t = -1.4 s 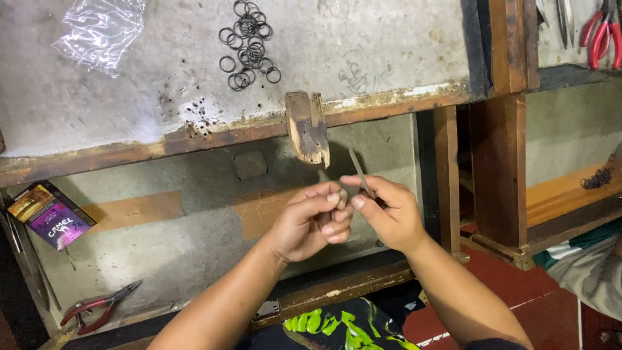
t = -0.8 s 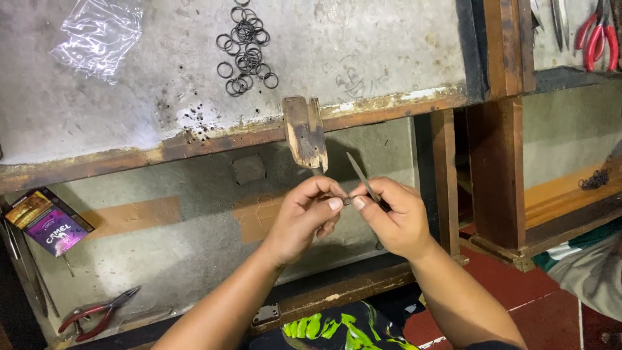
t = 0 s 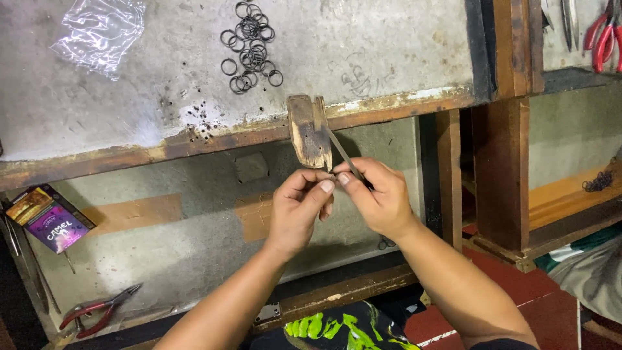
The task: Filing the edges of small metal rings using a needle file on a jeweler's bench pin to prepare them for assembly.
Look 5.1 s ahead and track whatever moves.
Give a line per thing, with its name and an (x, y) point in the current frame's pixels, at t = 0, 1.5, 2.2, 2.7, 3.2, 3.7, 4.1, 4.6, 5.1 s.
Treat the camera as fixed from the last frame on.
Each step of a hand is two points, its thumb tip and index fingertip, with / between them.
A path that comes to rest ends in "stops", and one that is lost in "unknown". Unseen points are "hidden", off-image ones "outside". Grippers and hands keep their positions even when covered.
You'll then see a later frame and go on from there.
metal needle file: (346, 158) (347, 176) (342, 184) (340, 180) (334, 167) (340, 181) (340, 181) (333, 168) (351, 157)
left hand: (329, 185)/(331, 182) (328, 181)/(317, 166) (327, 175)/(317, 159) (329, 177)/(314, 175) (327, 174)/(319, 166) (326, 175)/(316, 167) (327, 176)/(311, 173) (328, 173)/(318, 162) (326, 175)/(316, 164)
right hand: (341, 170)/(336, 167) (361, 207)/(352, 176) (357, 213)/(349, 185) (352, 217)/(350, 190) (350, 202)/(343, 173) (357, 217)/(351, 189) (354, 216)/(350, 189) (349, 201)/(343, 172) (359, 192)/(354, 160)

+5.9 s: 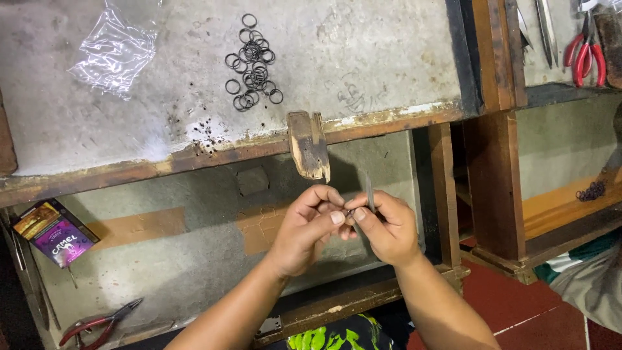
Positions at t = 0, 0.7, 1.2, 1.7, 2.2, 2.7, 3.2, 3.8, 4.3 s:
metal needle file: (370, 197) (369, 201) (368, 196) (368, 192) (357, 169) (343, 195) (339, 192) (352, 195) (348, 200)
small dark metal ring: (348, 214) (346, 210) (345, 211) (345, 210) (331, 190) (325, 187) (316, 207) (324, 182) (325, 183)
left hand: (344, 215)/(341, 200) (342, 212)/(347, 201) (335, 211)/(342, 205) (343, 216)/(342, 207) (333, 194)/(334, 194) (326, 189)/(319, 197) (332, 204)/(324, 197) (326, 191)/(323, 183) (326, 188)/(321, 192)
right hand: (351, 209)/(344, 207) (351, 207)/(347, 205) (342, 211)/(343, 213) (350, 214)/(350, 215) (360, 205)/(354, 182) (364, 227)/(361, 203) (361, 226)/(357, 204) (370, 232)/(369, 208) (369, 238)/(365, 215)

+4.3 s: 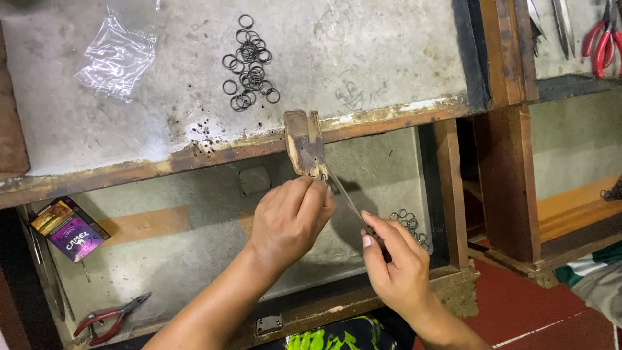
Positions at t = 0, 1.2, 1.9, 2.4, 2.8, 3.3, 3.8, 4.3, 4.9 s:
metal needle file: (348, 199) (350, 200) (343, 198) (344, 202) (343, 200) (342, 201) (346, 202) (341, 198) (318, 169)
right hand: (369, 238)/(365, 214) (374, 240)/(372, 215) (374, 242)/(370, 218) (381, 245)/(373, 223) (377, 243)/(371, 220) (379, 242)/(370, 220) (377, 249)/(376, 225) (371, 238)/(366, 218) (358, 212)/(349, 194)

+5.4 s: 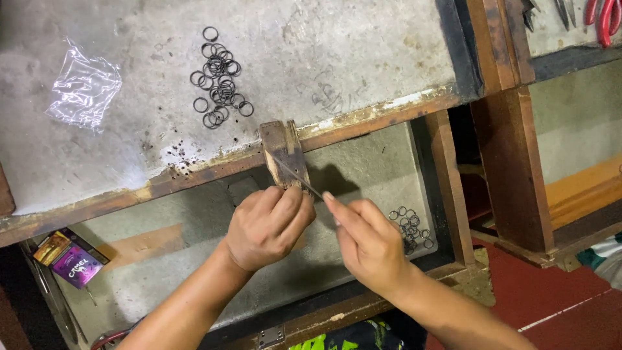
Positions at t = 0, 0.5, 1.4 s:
metal needle file: (296, 176) (297, 177) (313, 191)
right hand: (343, 216)/(330, 198) (342, 216)/(331, 200) (354, 233)/(339, 215)

